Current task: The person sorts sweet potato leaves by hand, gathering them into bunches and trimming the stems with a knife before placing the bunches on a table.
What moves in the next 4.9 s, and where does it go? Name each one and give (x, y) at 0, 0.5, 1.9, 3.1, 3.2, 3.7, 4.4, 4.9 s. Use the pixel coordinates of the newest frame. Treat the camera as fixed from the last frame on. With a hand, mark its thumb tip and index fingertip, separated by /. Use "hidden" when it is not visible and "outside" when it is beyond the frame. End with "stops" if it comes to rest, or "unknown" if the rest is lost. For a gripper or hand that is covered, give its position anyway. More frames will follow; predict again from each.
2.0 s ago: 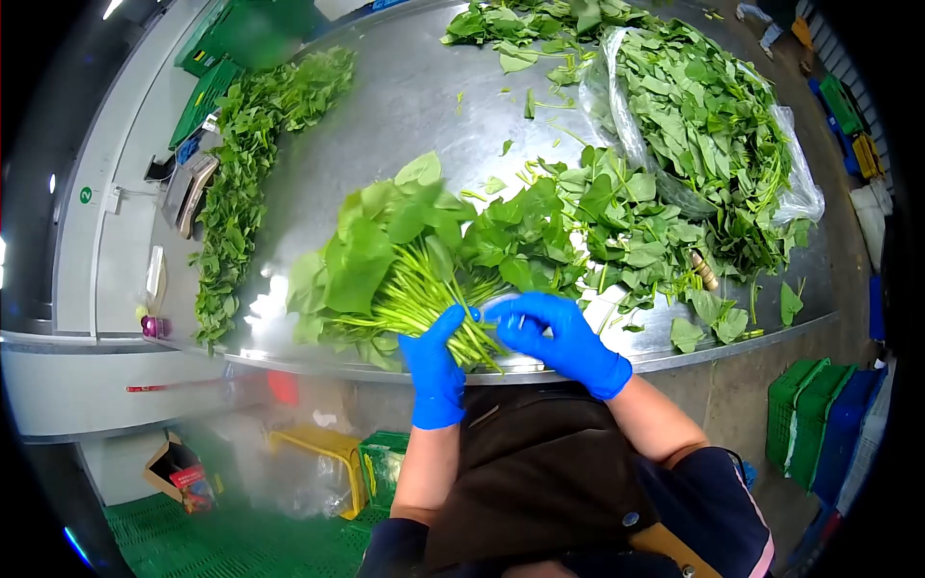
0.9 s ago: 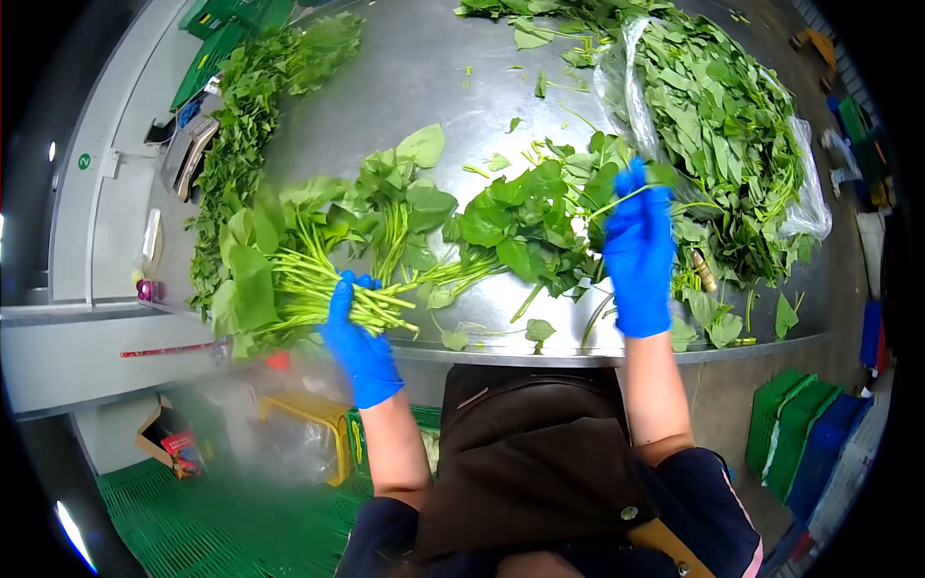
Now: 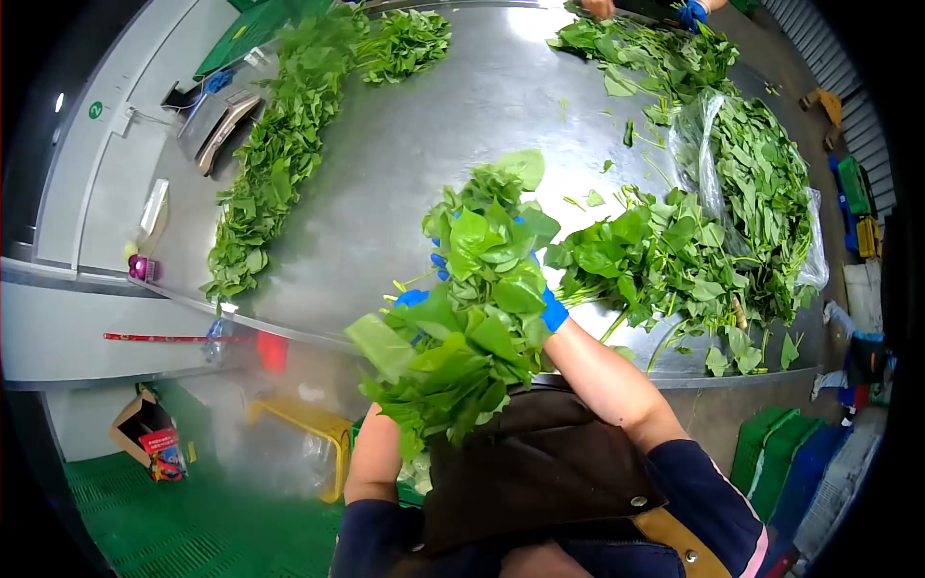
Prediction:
large bunch of sweet potato leaves: (455, 340) (402, 294) (332, 239) (334, 245) (338, 243) (340, 244) (323, 256) (297, 272)
left hand: (420, 331)/(402, 304) (370, 270)/(365, 244) (315, 286)/(334, 264) (291, 283)/(297, 259) (290, 283)/(300, 254) (297, 281)/(307, 265) (289, 310)/(316, 283) (265, 311)/(283, 296)
right hand: (490, 248)/(465, 236) (429, 234)/(407, 229) (324, 301)/(309, 269) (290, 238)/(287, 198) (323, 213)/(329, 189) (366, 223)/(367, 219) (304, 311)/(271, 251) (276, 301)/(236, 264)

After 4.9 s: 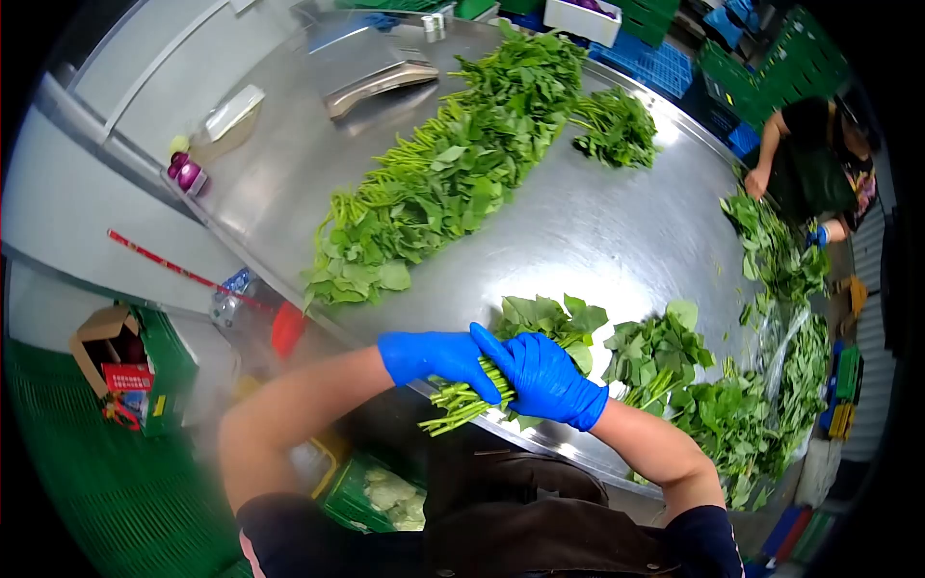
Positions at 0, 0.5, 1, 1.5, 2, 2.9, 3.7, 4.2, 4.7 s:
large bunch of sweet potato leaves: (520, 354) (378, 263) (375, 234) (401, 252) stops
small bunch of sweet potato leaves: hidden hidden hidden hidden hidden (738, 448) (704, 441) (648, 393) (697, 417)
left hand: (494, 399)/(509, 382) (276, 245)/(277, 231) (383, 241)/(352, 209) (383, 241)/(357, 220) (554, 373)/(556, 346) (726, 468)/(724, 463) (691, 467)/(689, 461) (648, 413)/(653, 410) (702, 445)/(703, 438)
right hand: (511, 391)/(481, 328) (359, 242)/(363, 204) (341, 197)/(367, 169) (482, 348)/(481, 320) (667, 454)/(657, 454) (717, 486)/(711, 485) (704, 461)/(701, 452) (667, 445)/(659, 443) (721, 465)/(715, 462)

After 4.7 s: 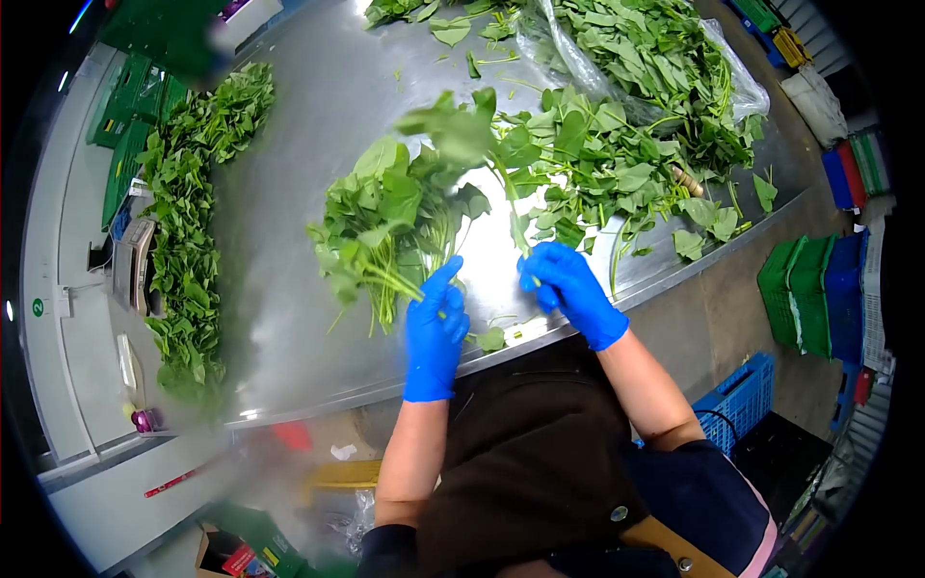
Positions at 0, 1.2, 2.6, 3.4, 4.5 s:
small bunch of sweet potato leaves: (379, 272) (297, 335) (426, 228) (313, 311) (292, 325)
left hand: (446, 281)/(458, 264) (332, 320)/(341, 315) (505, 248)/(496, 233) (335, 305)/(342, 286) (341, 314)/(347, 292)
right hand: (533, 266)/(525, 268) (523, 221)/(497, 226) (531, 269)/(527, 264) (514, 236)/(496, 252) (472, 255)/(488, 260)

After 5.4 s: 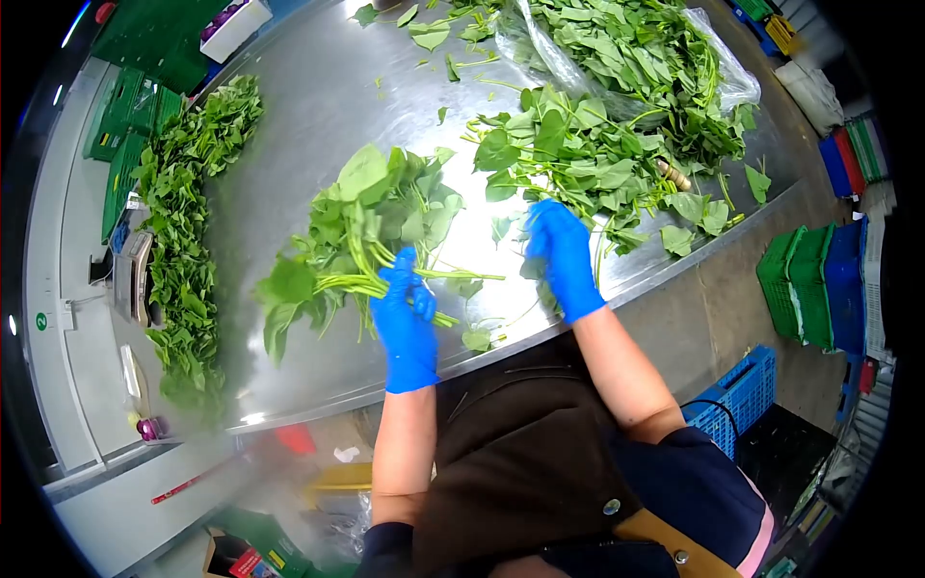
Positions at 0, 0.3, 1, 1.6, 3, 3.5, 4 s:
small bunch of sweet potato leaves: (335, 277) (356, 259) (349, 272) (293, 309) (302, 323) (350, 275) (360, 264)
left hand: (402, 262)/(409, 252) (427, 253)/(432, 253) (386, 266)/(400, 260) (274, 304)/(296, 300) (354, 318)/(362, 302) (426, 304)/(415, 294) (413, 298)/(403, 286)
right hand: (546, 211)/(528, 216) (488, 273)/(476, 272) (461, 287)/(454, 295) (416, 284)/(448, 294) (474, 293)/(486, 282) (445, 341)/(456, 319) (466, 318)/(456, 288)

